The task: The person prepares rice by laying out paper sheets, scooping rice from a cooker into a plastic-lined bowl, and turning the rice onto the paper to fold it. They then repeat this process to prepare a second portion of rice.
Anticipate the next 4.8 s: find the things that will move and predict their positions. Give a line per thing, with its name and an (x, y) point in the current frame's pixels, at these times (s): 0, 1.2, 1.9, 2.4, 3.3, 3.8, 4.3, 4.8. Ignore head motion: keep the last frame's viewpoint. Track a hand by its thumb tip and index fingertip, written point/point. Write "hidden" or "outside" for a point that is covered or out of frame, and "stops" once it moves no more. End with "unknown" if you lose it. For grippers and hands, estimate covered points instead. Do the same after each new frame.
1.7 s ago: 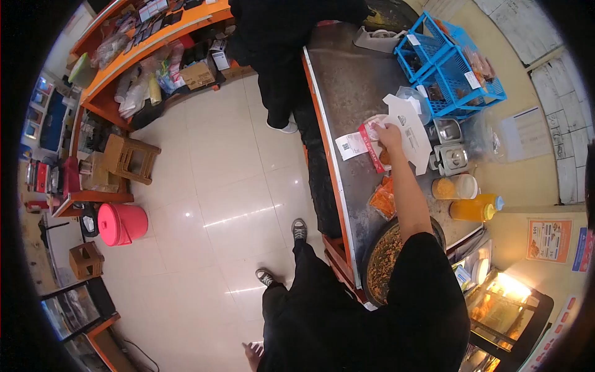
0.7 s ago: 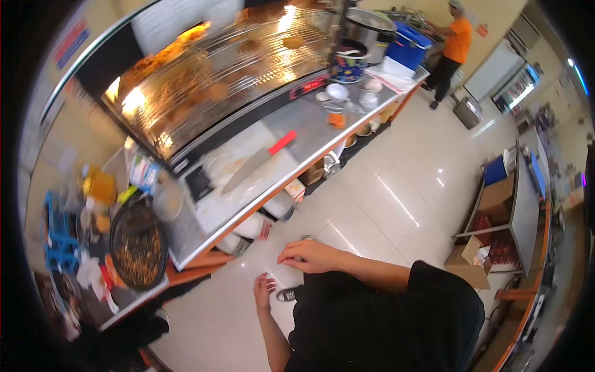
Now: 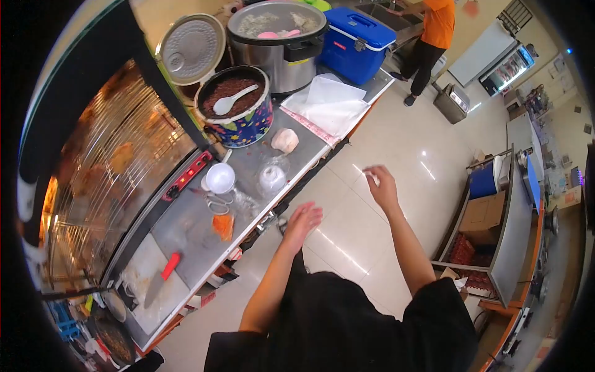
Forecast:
white paper sheets: (333, 98) (333, 98) (334, 82) (333, 74) (403, 82) (372, 85) (353, 79) (335, 98)
clear plastic paper packet: (324, 112) (324, 112) (333, 96) (338, 84) (327, 104) (332, 79) (332, 79) hidden
left hand: (308, 209)/(314, 203) (311, 114)/(308, 117) (323, 94)/(301, 93) (315, 100)/(321, 101) (310, 103)/(299, 109) (347, 81)/(347, 84) (350, 97)/(330, 92) (335, 109)/(327, 104)
right hand: (369, 176)/(366, 170) (355, 103)/(351, 98) (349, 77)/(343, 77) (348, 80)/(343, 80) (377, 54)/(375, 53) (360, 68)/(358, 67) (349, 51)/(345, 49) (352, 95)/(348, 93)

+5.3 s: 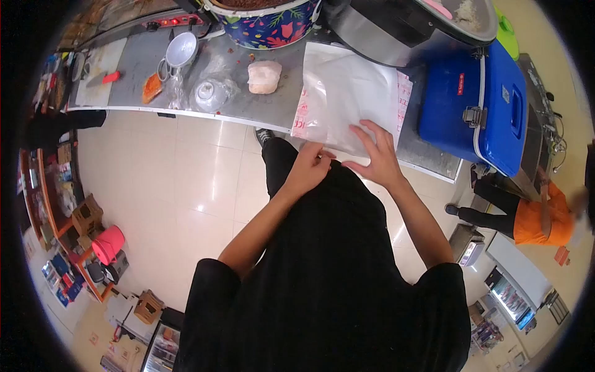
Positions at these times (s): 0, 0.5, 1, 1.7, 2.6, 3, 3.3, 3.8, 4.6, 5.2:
white paper sheets: (349, 104) (344, 92) (343, 97) (333, 97) (354, 111) (344, 105) (347, 105) (342, 106) (338, 104) (338, 102)
left hand: (329, 154)/(333, 145) (338, 134)/(328, 123) (305, 124)/(311, 119) (289, 121)/(265, 108) (327, 130)/(326, 106) (327, 149)/(335, 123) (339, 131)/(349, 111) (316, 139)/(320, 109) (308, 134)/(302, 108) (308, 134)/(300, 108)
right hand: (355, 151)/(354, 131) (357, 128)/(353, 113) (348, 145)/(343, 132) (344, 120)/(342, 112) (387, 130)/(384, 118) (357, 134)/(349, 122) (356, 134)/(360, 121) (336, 154)/(341, 137) (340, 146)/(346, 132) (334, 151)/(344, 137)

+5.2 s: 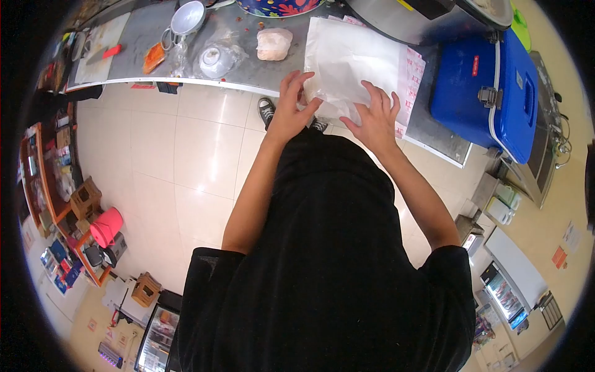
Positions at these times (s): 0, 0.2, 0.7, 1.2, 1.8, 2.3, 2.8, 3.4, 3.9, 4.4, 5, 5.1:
white paper sheets: (351, 71) (351, 71) (351, 70) (351, 70) (352, 70) (351, 70) (351, 88) (432, 63) (360, 66) (373, 78) (379, 92) (374, 91)
clear plastic paper packet: hidden hidden hidden hidden hidden hidden hidden (333, 61) hidden hidden (339, 28) (339, 28)
left hand: (320, 100)/(311, 74) (319, 100)/(311, 74) (318, 100)/(310, 73) (318, 100)/(310, 74) (316, 98)/(311, 73) (332, 142)/(340, 136) (327, 104)/(340, 92) (310, 88)/(338, 79) (320, 103)/(333, 98) (324, 88)/(317, 79) (358, 61)/(351, 56) (349, 60)/(342, 63)
right hand: (345, 121)/(357, 107) (347, 120)/(353, 107) (354, 120)/(352, 111) (343, 122)/(346, 106) (348, 126)/(346, 110) (350, 121)/(350, 109) (350, 148)/(342, 133) (490, 118)/(491, 92) (369, 121)/(355, 98) (372, 137)/(389, 100) (410, 93)/(426, 87) (407, 95)/(419, 91)

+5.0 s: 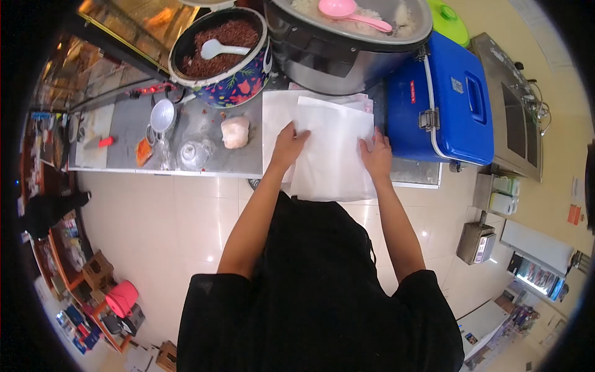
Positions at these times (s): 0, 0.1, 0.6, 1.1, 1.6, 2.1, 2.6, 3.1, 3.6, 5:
white paper sheets: (333, 151) (327, 152) (316, 163) (318, 150) (313, 144) (264, 179) (236, 193) (311, 150) (314, 143) (139, 138)
clear plastic paper packet: (277, 116) (277, 116) (277, 116) (277, 116) (277, 116) (277, 116) (309, 135) (407, 206) (412, 213) (373, 165)
stack of red-printed rice wrappers: (359, 122) (359, 122) (359, 122) (359, 122) (359, 122) (359, 122) (359, 122) (359, 122) (359, 122) (291, 135)
left hand: (306, 130)/(301, 126) (297, 133)/(294, 135) (278, 149)/(281, 151) (271, 146)/(281, 153) (269, 132)/(278, 132) (229, 179)/(230, 170) (188, 208)/(194, 188) (277, 141)/(280, 136) (287, 127)/(285, 130) (238, 138)/(242, 124)
right hand: (361, 141)/(376, 129) (359, 144)/(370, 135) (351, 152)/(362, 146) (353, 125)/(356, 121) (337, 113)/(338, 110) (350, 153)/(358, 147) (334, 148)/(340, 137) (431, 227)/(436, 216) (432, 237)/(440, 228) (365, 172)/(366, 158)

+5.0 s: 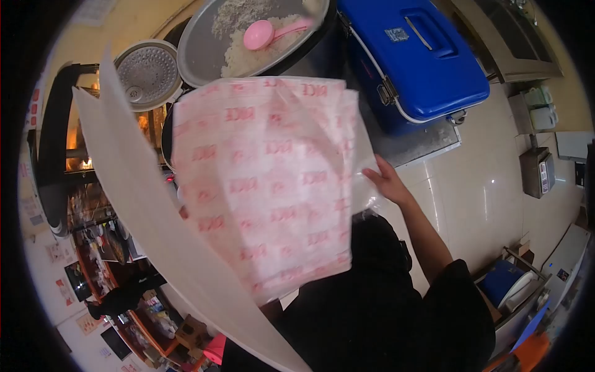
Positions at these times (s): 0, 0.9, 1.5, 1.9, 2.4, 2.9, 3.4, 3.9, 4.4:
white paper sheets: (163, 232) (321, 175) (323, 165) stops
stack of red-printed rice wrappers: (265, 181) (328, 162) (329, 161) (329, 161) (327, 166) stops
white rice paddle: (196, 129) (196, 129) (196, 129) (196, 129) (196, 129) (196, 129) (192, 130) (202, 136) (202, 150)
wrapped rice portion: (244, 186) (244, 186) (244, 186) (244, 186) (238, 188) (232, 190) (227, 193) (234, 192) (234, 192)
left hand: (226, 204)/(226, 191) (283, 180)/(287, 178) (283, 165)/(278, 162) (288, 161)/(277, 154) (247, 174)/(230, 169) (242, 185)/(234, 177) (220, 208)/(214, 200) (184, 219)/(179, 217) (231, 218)/(213, 204)
right hand: (363, 172)/(361, 156) (366, 159)/(366, 157) (350, 146)/(346, 145) (360, 149)/(363, 141) (362, 149)/(363, 140) (342, 150)/(342, 133) (195, 128)/(195, 123) (211, 139)/(207, 132) (211, 156)/(203, 141)

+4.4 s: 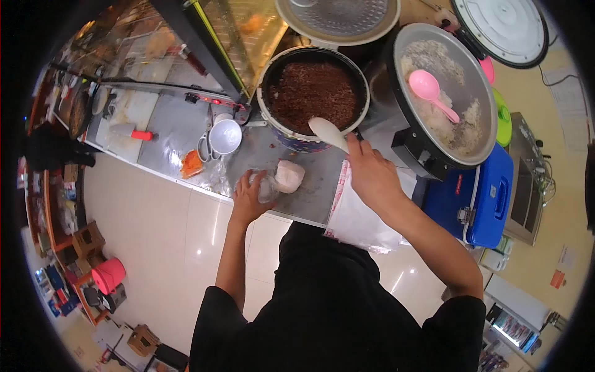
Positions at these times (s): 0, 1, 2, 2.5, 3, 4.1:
white rice paddle: (333, 136) (418, 62) (502, 167) (521, 162) (527, 182) hidden
pink rice scoop: (430, 92) (420, 87) (512, 172) (506, 148) (517, 173) hidden
plastic-lined white bowl: (263, 187) (261, 215) (285, 179) (287, 181) (366, 216) outside
blue cooler lid: (491, 200) (491, 200) (491, 200) (491, 200) (494, 197) (521, 211)
left hand: (270, 201)/(262, 174) (249, 222)/(262, 194) (275, 182)/(294, 157) (275, 185)/(294, 160) (355, 200)/(376, 193) outside
right hand: (352, 159)/(353, 137) (425, 94)/(428, 77) (505, 181)/(510, 178) (510, 172)/(516, 166) (507, 191)/(521, 190) (509, 214)/(508, 211)

